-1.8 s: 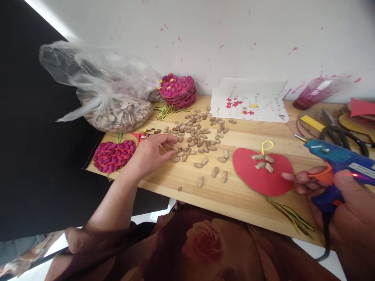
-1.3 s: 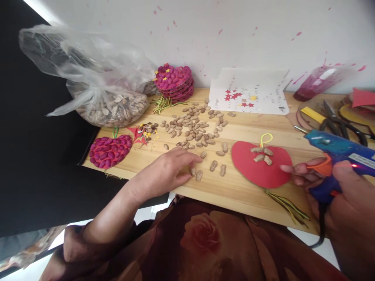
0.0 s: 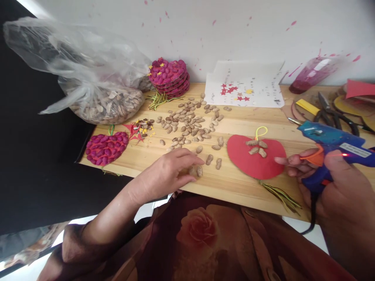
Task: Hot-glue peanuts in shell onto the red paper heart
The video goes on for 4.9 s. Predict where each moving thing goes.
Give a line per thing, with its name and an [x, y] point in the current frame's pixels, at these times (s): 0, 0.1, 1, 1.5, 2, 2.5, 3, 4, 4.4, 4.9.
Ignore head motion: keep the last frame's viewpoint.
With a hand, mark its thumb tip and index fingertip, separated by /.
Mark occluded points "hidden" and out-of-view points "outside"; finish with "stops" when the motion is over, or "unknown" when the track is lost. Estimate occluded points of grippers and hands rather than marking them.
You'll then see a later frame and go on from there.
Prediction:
blue hot glue gun: [337, 146] [338, 147] [338, 147] [340, 146] [338, 146] [342, 148] [354, 151] [353, 206] [348, 205] [351, 204]
peanut shell: [193, 171] [192, 171] [193, 169] [192, 170] [195, 171] [208, 176] [216, 175] [256, 171] [257, 174] [254, 174]
left hand: [195, 176]/[206, 165] [191, 175]/[202, 164] [195, 170]/[200, 164] [193, 172]/[196, 172] [197, 174]/[201, 172] [204, 175]/[207, 179] [212, 173]/[214, 177] [262, 176]/[248, 174] [261, 179]/[248, 174] [261, 180]/[245, 176]
right hand: [326, 148]/[307, 154] [325, 147]/[308, 153] [325, 149]/[306, 154] [332, 148]/[305, 155] [330, 149]/[305, 155] [332, 151]/[308, 156] [341, 152]/[313, 157] [337, 216]/[303, 215] [333, 217]/[300, 217] [332, 216]/[304, 223]

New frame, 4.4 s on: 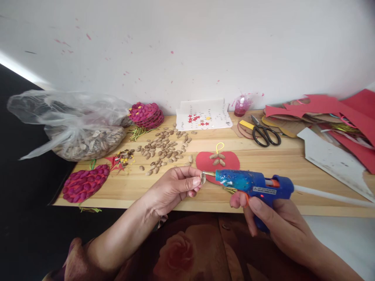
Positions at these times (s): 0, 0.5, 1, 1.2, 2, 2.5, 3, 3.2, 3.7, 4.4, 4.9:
blue hot glue gun: [257, 187] [257, 186] [260, 191] [256, 194] [255, 193] [267, 170] [261, 153] stops
peanut shell: [203, 178] [202, 178] [199, 172] [198, 170] [197, 171] [200, 170] [221, 170] [224, 169] stops
left hand: [203, 181]/[201, 180] [203, 181]/[200, 182] [200, 177]/[197, 179] [199, 174]/[197, 176] [197, 175]/[196, 176] [201, 174]/[198, 171] [219, 166]/[222, 169] [222, 166]/[223, 169] [224, 168]/[227, 167] [222, 168]/[225, 169] [224, 165]/[226, 169]
right hand: [249, 198]/[238, 205] [249, 197]/[240, 208] [250, 200]/[241, 208] [247, 206]/[238, 212] [245, 203]/[251, 229] [256, 177]/[246, 185] [257, 154]/[247, 159] stops

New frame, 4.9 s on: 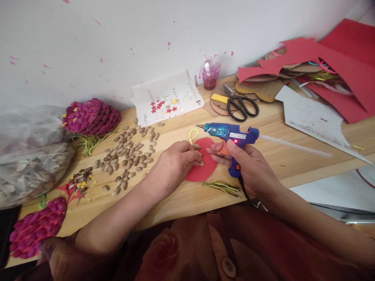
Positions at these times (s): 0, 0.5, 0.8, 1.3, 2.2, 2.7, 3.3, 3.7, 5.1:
blue hot glue gun: [233, 136] [232, 136] [232, 136] [233, 137] [231, 138] [231, 138] [231, 139] [231, 139] [229, 142]
left hand: [198, 159]/[202, 163] [200, 160]/[204, 163] [199, 160]/[203, 164] [184, 170]/[198, 161] [192, 180]/[202, 164] [192, 179]/[202, 165] [192, 179]/[201, 165] [194, 180]/[202, 165] [139, 205]/[139, 208]
right hand: [228, 138]/[220, 145] [226, 139]/[218, 145] [226, 139]/[218, 147] [225, 140]/[219, 147] [224, 142]/[217, 148] [223, 142]/[217, 149] [223, 143]/[218, 148] [223, 143]/[217, 148] [219, 146]/[217, 152]

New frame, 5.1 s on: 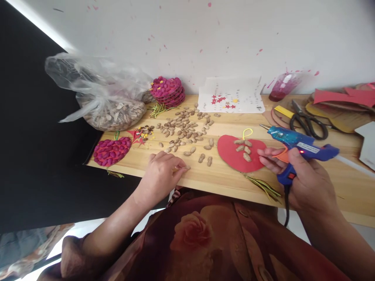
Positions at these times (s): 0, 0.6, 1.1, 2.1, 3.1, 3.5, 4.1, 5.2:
blue hot glue gun: [299, 145] [302, 160] [302, 173] [287, 185] [292, 186] [284, 189] [283, 189] [313, 157]
peanut shell: [187, 168] [190, 168] [208, 165] [223, 166] [222, 161] [222, 159] [222, 159] [232, 152]
left hand: [184, 167]/[183, 169] [187, 168]/[187, 169] [211, 169]/[205, 168] [227, 166]/[220, 171] [225, 163]/[217, 168] [225, 161]/[219, 165] [226, 160]/[220, 166] [236, 154]/[229, 152]
right hand: [287, 145]/[276, 151] [285, 165]/[272, 163] [290, 181]/[272, 182] [276, 195]/[273, 219] [278, 196]/[270, 213] [272, 200]/[264, 210] [272, 200]/[267, 216] [302, 157]/[283, 166]

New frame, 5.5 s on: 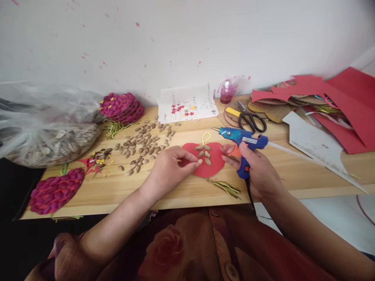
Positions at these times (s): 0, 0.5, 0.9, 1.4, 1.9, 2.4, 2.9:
left hand: [198, 163]/[196, 163] [200, 160]/[199, 163] [200, 159]/[198, 163] [200, 160]/[198, 163] [194, 163]/[205, 159] [193, 168]/[205, 161] [191, 169]/[205, 161]
right hand: [241, 140]/[232, 146] [237, 144]/[231, 150] [236, 146]/[231, 154] [235, 146]/[229, 155] [235, 146]/[229, 150] stops

